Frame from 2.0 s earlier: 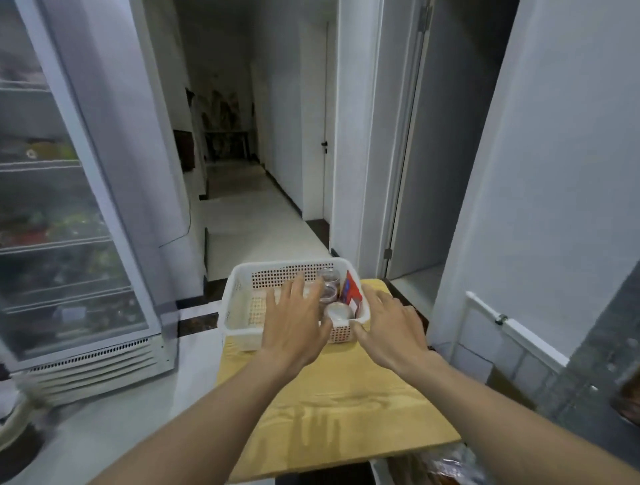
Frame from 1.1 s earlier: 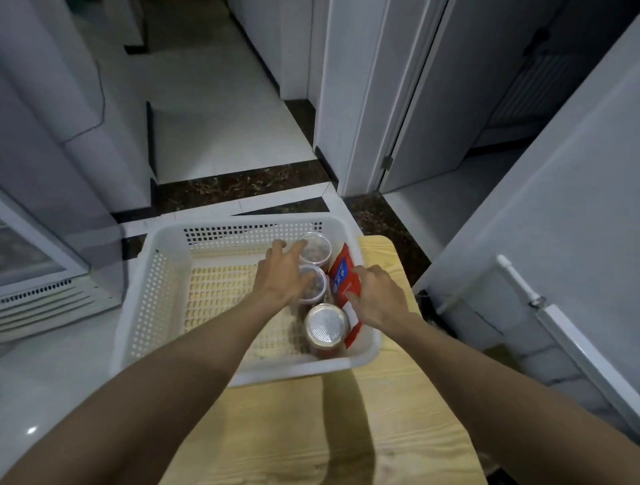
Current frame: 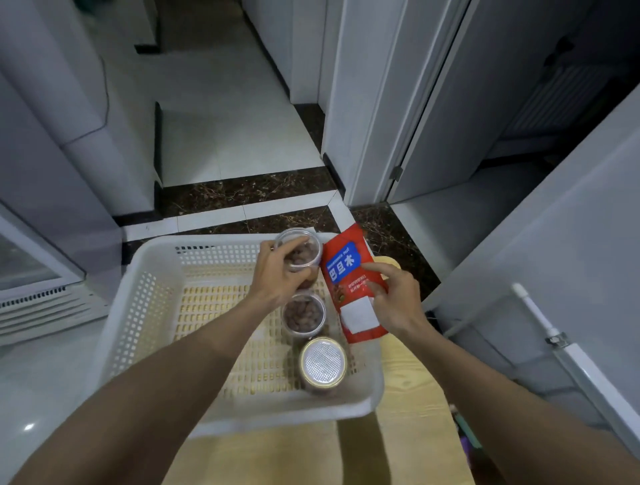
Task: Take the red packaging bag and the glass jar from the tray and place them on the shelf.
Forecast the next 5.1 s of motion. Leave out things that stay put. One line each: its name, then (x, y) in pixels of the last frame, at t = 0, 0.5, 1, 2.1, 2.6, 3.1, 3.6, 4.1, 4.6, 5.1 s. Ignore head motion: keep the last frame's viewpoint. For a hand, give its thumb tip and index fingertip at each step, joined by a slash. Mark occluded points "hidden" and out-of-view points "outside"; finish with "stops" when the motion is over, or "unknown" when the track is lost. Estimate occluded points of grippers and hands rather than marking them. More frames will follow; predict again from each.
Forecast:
red nut bag with blue label: (353, 284) (402, 305) hidden hidden hidden hidden hidden hidden hidden hidden
clear jar with yellow label: (299, 256) (293, 301) outside hidden hidden hidden hidden hidden hidden hidden
left hand: (315, 269)/(305, 238) (309, 302)/(301, 258) outside unknown
right hand: (364, 279)/(361, 263) (433, 294)/(433, 270) unknown

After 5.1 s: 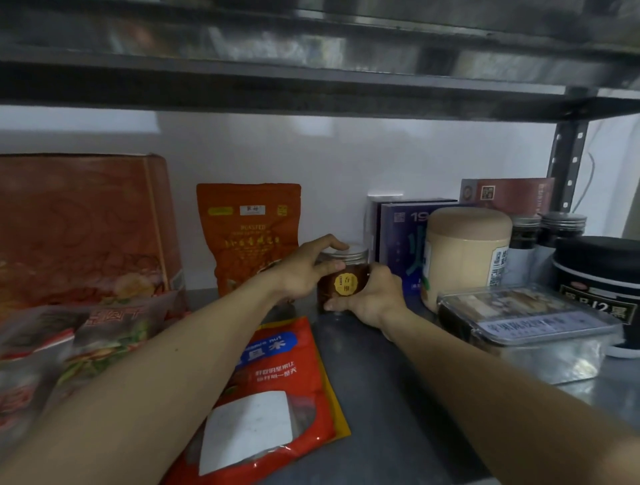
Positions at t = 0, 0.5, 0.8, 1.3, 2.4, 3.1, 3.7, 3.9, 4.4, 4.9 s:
left hand: (342, 259)/(348, 249) (342, 270)/(343, 239) (307, 275)/(306, 250) outside unknown
right hand: (325, 306)/(353, 272) (335, 301)/(356, 275) (331, 307)/(348, 270) outside unknown

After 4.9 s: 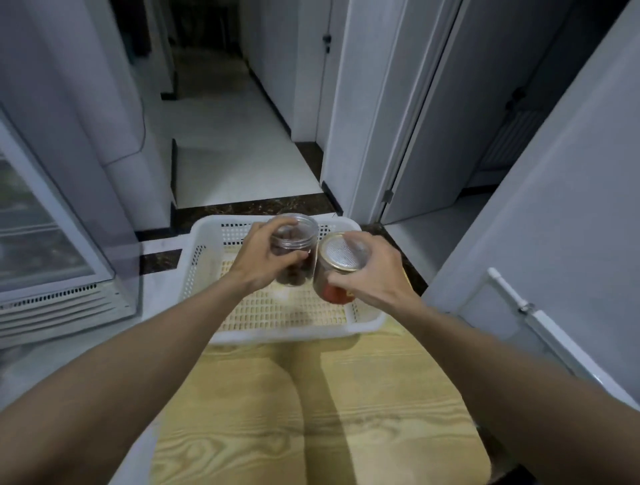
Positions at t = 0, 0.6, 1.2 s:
clear jar of brown nuts: (294, 249) outside hidden
gold-rimmed jar with red label: (340, 267) outside hidden
left hand: (305, 255)/(299, 223) outside/(611, 463) unknown

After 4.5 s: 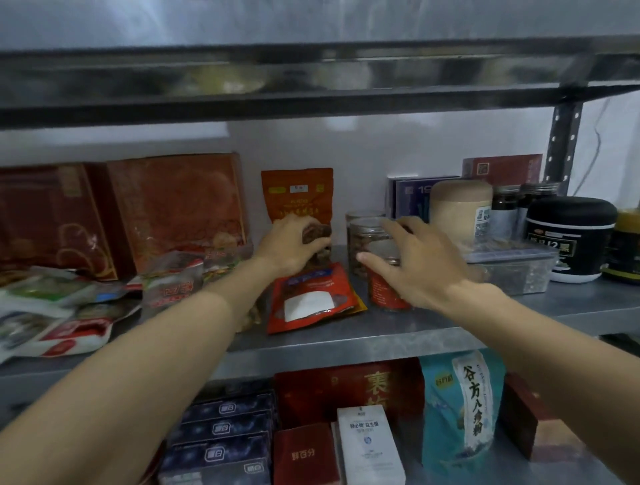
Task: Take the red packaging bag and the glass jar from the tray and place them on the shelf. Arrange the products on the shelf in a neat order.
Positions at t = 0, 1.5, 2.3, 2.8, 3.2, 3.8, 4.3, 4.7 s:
left hand: (330, 237)/(321, 223) outside outside outside outside outside outside outside
right hand: (359, 250)/(381, 218) outside outside outside outside outside outside outside

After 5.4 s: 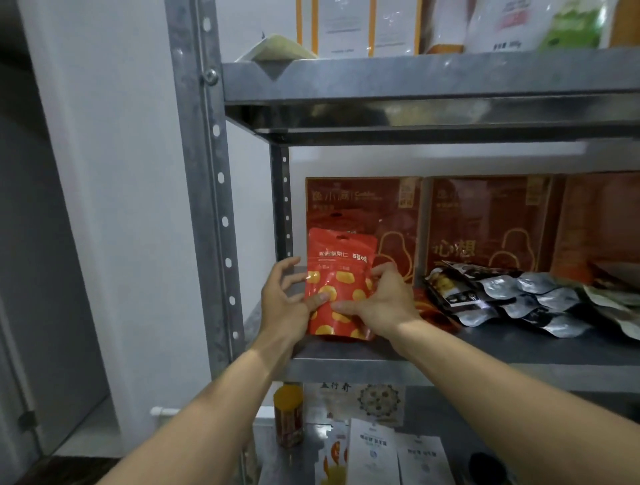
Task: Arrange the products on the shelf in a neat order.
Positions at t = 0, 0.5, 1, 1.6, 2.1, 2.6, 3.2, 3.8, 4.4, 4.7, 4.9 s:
red chestnut pouch: (341, 284) (340, 265) (341, 263) (336, 262) (322, 234) stops
red chestnut pouch: (432, 311) (432, 311) (432, 311) (432, 311) (411, 321) (410, 289) (351, 272) (340, 269) stops
left hand: (332, 284)/(302, 256) (316, 279)/(314, 258) (319, 277)/(315, 260) (336, 284)/(331, 288) (409, 312)/(400, 296) (400, 316)/(385, 275) (348, 307)/(337, 280) (331, 306)/(324, 281) (335, 298)/(330, 279) stops
right hand: (329, 304)/(366, 271) (332, 291)/(357, 270) (330, 286)/(358, 270) (391, 266)/(400, 256) (411, 297)/(420, 305) (394, 297)/(425, 290) (340, 309)/(369, 285) (331, 314)/(359, 288) stops

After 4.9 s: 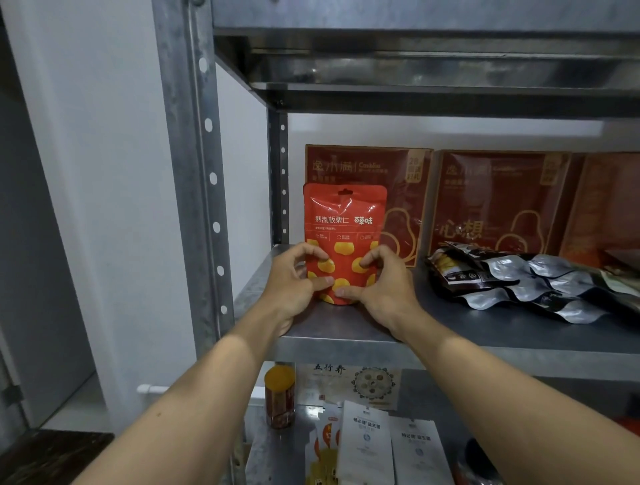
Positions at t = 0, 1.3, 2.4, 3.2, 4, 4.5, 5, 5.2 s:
black and white chestnut packet: hidden outside (556, 176) (453, 222) (465, 224) (546, 205) stops
black and white chestnut packet: hidden (463, 278) (463, 278) (463, 278) (466, 273) (484, 260) (495, 226) (503, 216)
left hand: (335, 273)/(329, 254) (478, 259)/(471, 252) (457, 228)/(445, 199) (403, 264)/(387, 223) (397, 265)/(385, 245) (486, 283)/(468, 260) (480, 229)/(455, 195) (493, 203)/(482, 171)
right hand: (333, 292)/(362, 265) (525, 243)/(528, 261) (452, 236)/(467, 221) (431, 279)/(443, 259) (466, 272)/(476, 248) (490, 280)/(494, 253) (496, 254)/(512, 234) (503, 249)/(509, 193)

